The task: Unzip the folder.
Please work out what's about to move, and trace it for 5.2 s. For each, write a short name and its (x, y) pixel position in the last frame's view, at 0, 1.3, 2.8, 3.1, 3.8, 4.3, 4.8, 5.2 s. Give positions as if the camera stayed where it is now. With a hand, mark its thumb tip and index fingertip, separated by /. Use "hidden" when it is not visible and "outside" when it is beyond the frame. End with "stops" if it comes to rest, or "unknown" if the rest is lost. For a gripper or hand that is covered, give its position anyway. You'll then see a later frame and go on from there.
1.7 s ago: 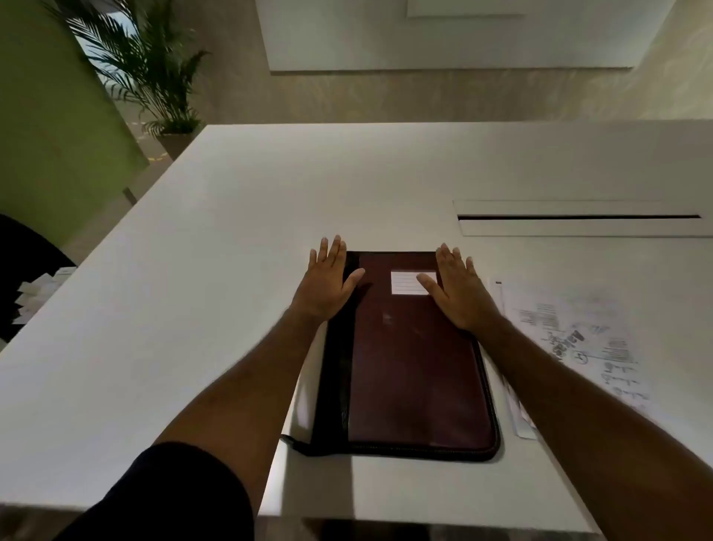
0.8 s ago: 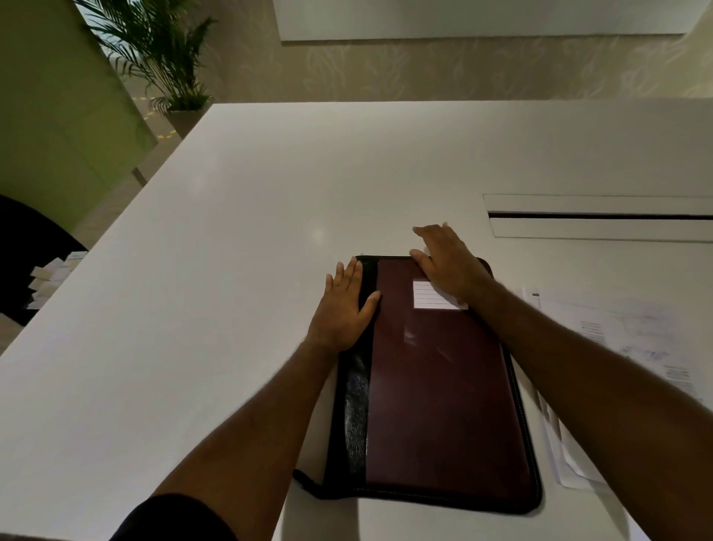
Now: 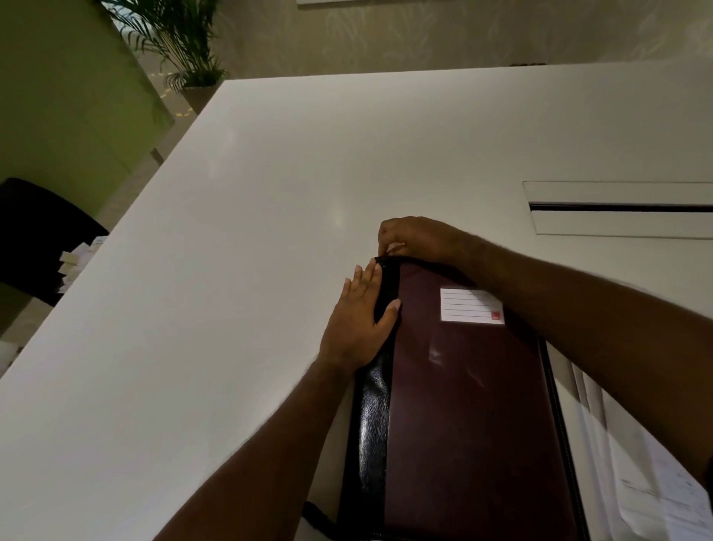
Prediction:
maroon zippered folder: (459, 402) (460, 397) (458, 399) (475, 404) (465, 401) (468, 403) (465, 401) (462, 398)
left hand: (395, 298)/(376, 261) (393, 300)/(376, 263) (442, 278)/(437, 256) (525, 270)/(513, 260) stops
right hand: (391, 255)/(386, 259) (465, 253)/(459, 256) (542, 281)/(538, 281) (543, 280)/(538, 284) (562, 302)/(553, 304) (573, 344)/(560, 347) (584, 377)/(570, 381) (599, 421)/(583, 425)

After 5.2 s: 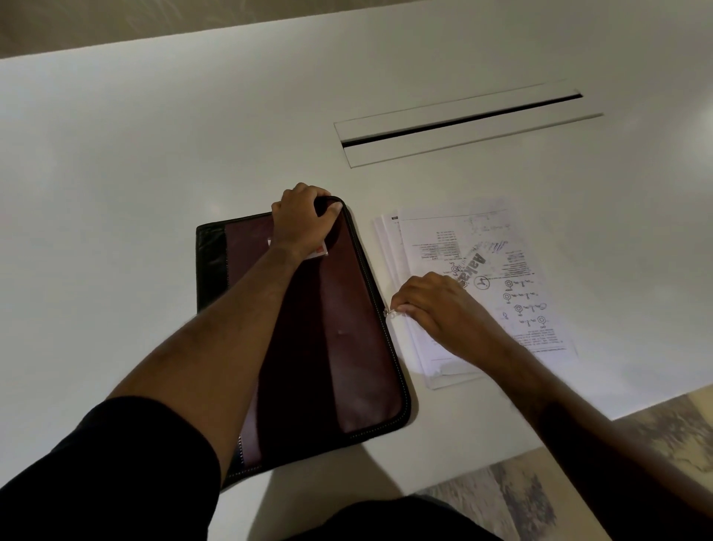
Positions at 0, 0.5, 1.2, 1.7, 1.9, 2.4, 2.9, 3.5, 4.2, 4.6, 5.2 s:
maroon zippered folder: (306, 329) (305, 327) (304, 328) (301, 329) (308, 338) (295, 333) (295, 332) (295, 334) stops
left hand: (338, 202)/(329, 198) (337, 202)/(329, 198) (341, 205)/(328, 199) (339, 209)/(330, 193) (360, 252)/(356, 247) (396, 425)/(379, 439) (413, 450)/(399, 443) (394, 440)/(384, 452) (357, 461)/(345, 482) (318, 473)/(307, 495) (238, 499)/(221, 534)
right hand: (403, 303)/(397, 311) (427, 348)/(411, 349) (433, 400)/(421, 406) (417, 435)/(412, 433) (412, 442)/(409, 438) (412, 440)/(402, 435) (431, 447)/(401, 442) (403, 428)/(375, 379) (408, 402)/(376, 378) (416, 391)/(379, 375) (408, 405)/(378, 380)

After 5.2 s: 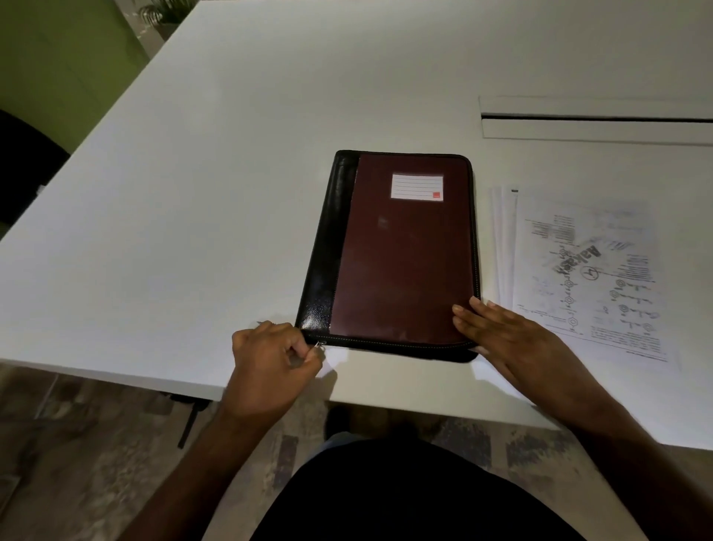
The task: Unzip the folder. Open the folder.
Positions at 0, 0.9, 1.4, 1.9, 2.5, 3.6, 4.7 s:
maroon zippered folder: (394, 251) (392, 251) (392, 251) (398, 257) (399, 235) (267, 220) (308, 258)
left hand: (317, 353)/(301, 367) (265, 337)/(257, 344) (302, 235)/(301, 234) (337, 205)/(325, 188) (339, 194)/(325, 181) (146, 117)/(164, 102) (206, 202)/(195, 184)
right hand: (478, 344)/(456, 315) (473, 346)/(457, 314) (485, 260)/(478, 240) (464, 228)/(471, 224) (467, 147)/(457, 149) (204, 115)/(199, 110) (319, 234)/(331, 213)

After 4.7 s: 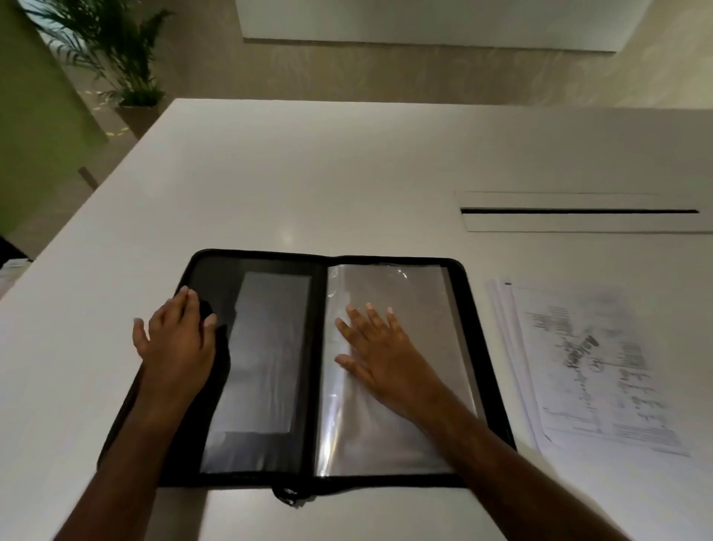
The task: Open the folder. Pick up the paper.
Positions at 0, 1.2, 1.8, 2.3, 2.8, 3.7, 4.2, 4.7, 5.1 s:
maroon zippered folder: (316, 368) (310, 351) stops
stack of printed papers: (585, 363) (585, 363) (582, 371) (580, 366) (612, 350) (675, 289) (690, 275) (668, 282) (661, 283)
left hand: (206, 322)/(191, 301) (557, 339)/(538, 315) (533, 315)/(517, 306) (552, 329)/(540, 316) (559, 318)/(555, 294) (606, 284)/(615, 268) (618, 271)/(616, 251) (599, 285)/(594, 264) (595, 292)/(586, 276)
right hand: (340, 354)/(342, 323) (600, 346)/(621, 332) (595, 357)/(635, 340) (596, 357)/(626, 339) (662, 307)/(674, 309) (700, 284)/outside outside (677, 298)/(690, 291) (664, 300)/(676, 296)

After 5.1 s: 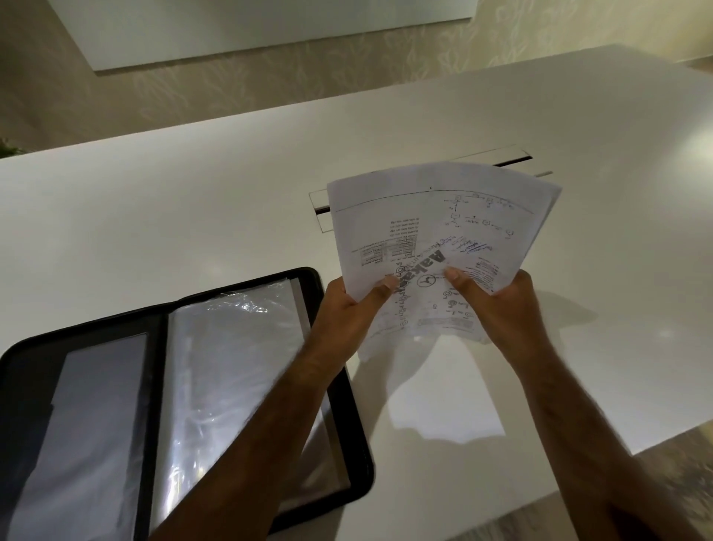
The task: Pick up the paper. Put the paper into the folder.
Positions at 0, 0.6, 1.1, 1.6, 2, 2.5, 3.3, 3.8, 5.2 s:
maroon zippered folder: (156, 415) (156, 415) (156, 415) (156, 415) (156, 415) (176, 437) (161, 416) (149, 384) (180, 384)
stack of printed papers: (435, 257) (427, 260) (390, 272) (287, 316) (232, 343) (171, 368) (209, 344) (267, 338) (329, 352)
left hand: (392, 278)/(388, 262) (382, 292)/(378, 276) (356, 298)/(355, 282) (210, 325)/(229, 313) (87, 398)/(80, 384) outside (14, 380)/outside (62, 299)/(36, 264) (225, 326)/(218, 323)
right hand: (449, 270)/(457, 264) (442, 278)/(449, 271) (426, 267)/(427, 262) (326, 295)/(325, 291) (267, 313)/(273, 312) (214, 336)/(217, 327) (241, 313)/(250, 311) (293, 307)/(301, 307) (349, 317)/(348, 311)

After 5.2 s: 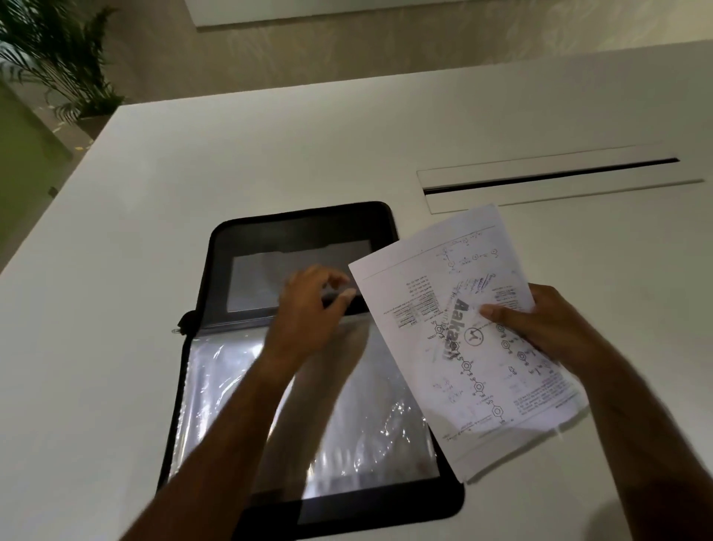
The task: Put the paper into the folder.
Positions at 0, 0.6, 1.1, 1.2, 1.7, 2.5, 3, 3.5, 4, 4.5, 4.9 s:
stack of printed papers: (466, 340) (511, 355) (541, 379) (546, 384) (542, 386) (497, 391) (496, 392) (479, 376) (455, 371) (454, 373) (463, 377)
left hand: (351, 294)/(344, 290) (409, 377)/(396, 375) (387, 361)/(386, 370) (387, 359)/(385, 366) (395, 355)/(392, 360) (398, 355)/(393, 359) (396, 337)/(392, 342) (406, 343)/(395, 342) (409, 354)/(400, 345) (411, 360)/(399, 357) (412, 373)/(401, 370)
right hand: (484, 308)/(480, 301) (525, 322)/(523, 315) (547, 342)/(543, 337) (551, 343)/(547, 339) (532, 339)/(524, 333) (466, 326)/(458, 320) (464, 351)/(437, 327) (417, 323)/(412, 309) (402, 305)/(398, 301) (402, 304)/(400, 299) (406, 308)/(407, 294)

